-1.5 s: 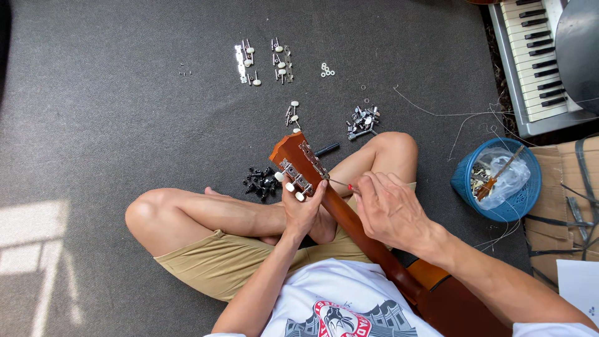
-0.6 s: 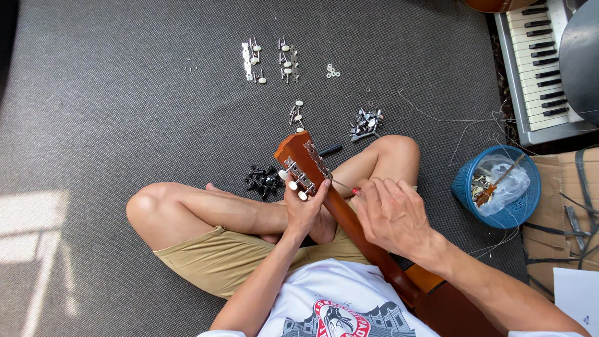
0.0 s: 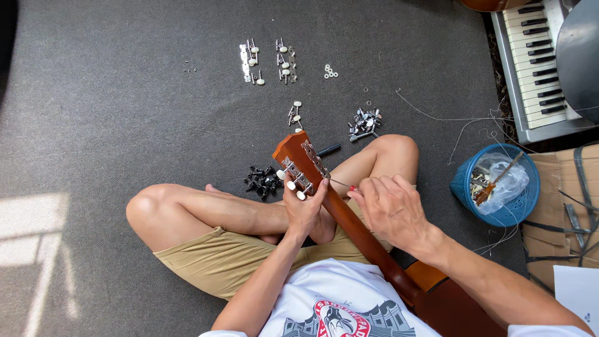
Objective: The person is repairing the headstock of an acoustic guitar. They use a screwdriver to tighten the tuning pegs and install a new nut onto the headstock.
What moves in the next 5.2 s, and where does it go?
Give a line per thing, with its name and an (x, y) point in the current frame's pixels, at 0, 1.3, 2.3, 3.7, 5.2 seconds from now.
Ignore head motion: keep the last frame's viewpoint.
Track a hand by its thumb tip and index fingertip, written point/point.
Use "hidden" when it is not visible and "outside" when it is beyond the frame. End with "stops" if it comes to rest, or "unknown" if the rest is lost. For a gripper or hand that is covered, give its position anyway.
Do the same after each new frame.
right hand: (355, 193)/(366, 195) (357, 198)/(361, 194) (362, 199)/(358, 195) (350, 195)/(353, 183) (352, 205)/(351, 191)

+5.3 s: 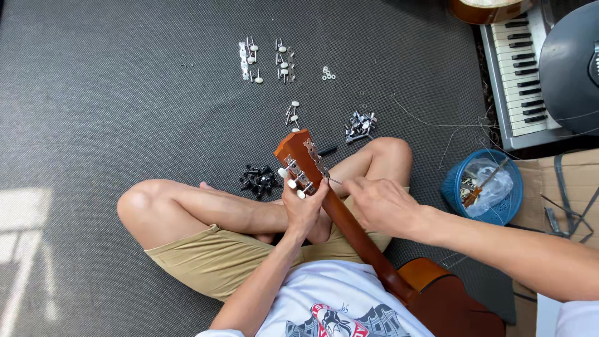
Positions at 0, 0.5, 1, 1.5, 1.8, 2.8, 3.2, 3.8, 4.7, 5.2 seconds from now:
right hand: (358, 204)/(349, 195) (347, 190)/(349, 184) (361, 200)/(344, 184) (349, 192)/(349, 186) (363, 203)/(349, 192) (359, 201)/(343, 185) (350, 201)/(349, 190) (349, 195)/(338, 189) (349, 195)/(339, 187) (347, 185)/(339, 182)

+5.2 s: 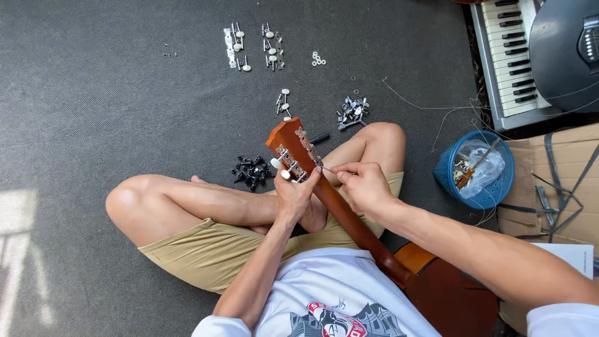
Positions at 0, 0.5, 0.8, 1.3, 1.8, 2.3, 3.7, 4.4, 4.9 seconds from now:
small red-handled screwdriver: (338, 174) (359, 165) (341, 138) (323, 139) (322, 139) (321, 140) (315, 142) (320, 137) (316, 141)
left hand: (321, 168)/(302, 161) (321, 168)/(300, 160) (291, 145)/(282, 128) (296, 136)/(291, 132) (295, 134)/(288, 131) (296, 134)/(287, 132) (296, 135)/(291, 126) stops
right hand: (339, 173)/(331, 170) (359, 173)/(355, 164) (344, 144)/(337, 138) (330, 148)/(322, 143) (327, 146)/(321, 142) (329, 146)/(322, 142) (334, 152)/(326, 142) (325, 137)/(327, 140) (332, 152)/(333, 146)

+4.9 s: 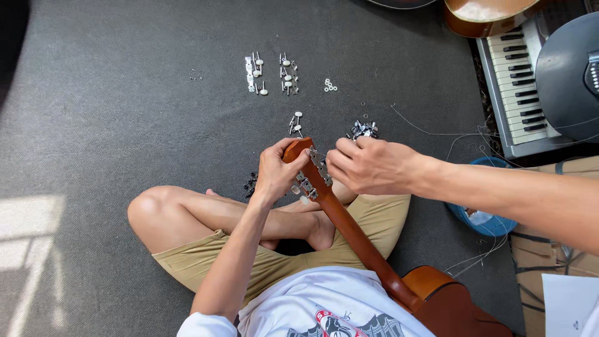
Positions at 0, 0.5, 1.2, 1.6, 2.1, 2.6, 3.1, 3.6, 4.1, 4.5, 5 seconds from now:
small red-handled screwdriver: (328, 158) (324, 157) (326, 152) (321, 152) (324, 155) (324, 154) (321, 155) (324, 155) (331, 157) (374, 139) (382, 158)
left hand: (307, 153)/(305, 143) (307, 153)/(305, 143) (308, 151)/(306, 139) (310, 152)/(307, 141) (309, 152)/(307, 141) (309, 151)/(308, 139) (308, 150)/(307, 139) (309, 149)/(308, 138) (312, 151)/(310, 140) (315, 149)/(310, 139) (319, 145)/(311, 137)
right hand: (343, 169)/(343, 164) (338, 163)/(340, 166) (329, 151)/(326, 153) (342, 169)/(331, 159) (329, 159)/(326, 160) (350, 166)/(340, 164) (336, 168)/(334, 164) (328, 156)/(327, 161) (337, 159)/(328, 158) (378, 143)/(373, 131) (383, 156)/(376, 151)

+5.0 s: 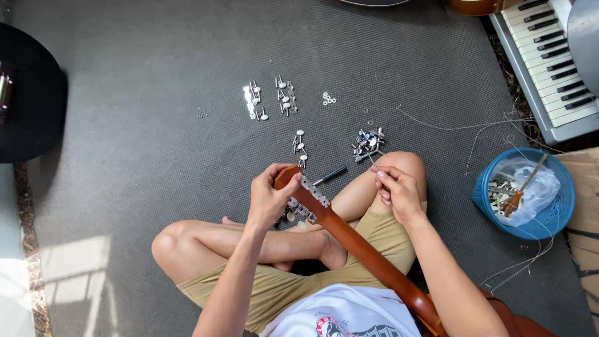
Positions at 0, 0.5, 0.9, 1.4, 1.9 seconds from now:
small red-handled screwdriver: (379, 174) (395, 177) (398, 174) (397, 171) (388, 176)
left hand: (301, 176)/(296, 168) (280, 166)/(278, 167) (293, 151)/(292, 149) (295, 156)/(291, 155) (251, 185)/(249, 180)
right hand: (379, 173)/(372, 168) (395, 171)/(382, 169) (398, 169)/(386, 167) (398, 167)/(386, 165) (387, 170)/(375, 167)

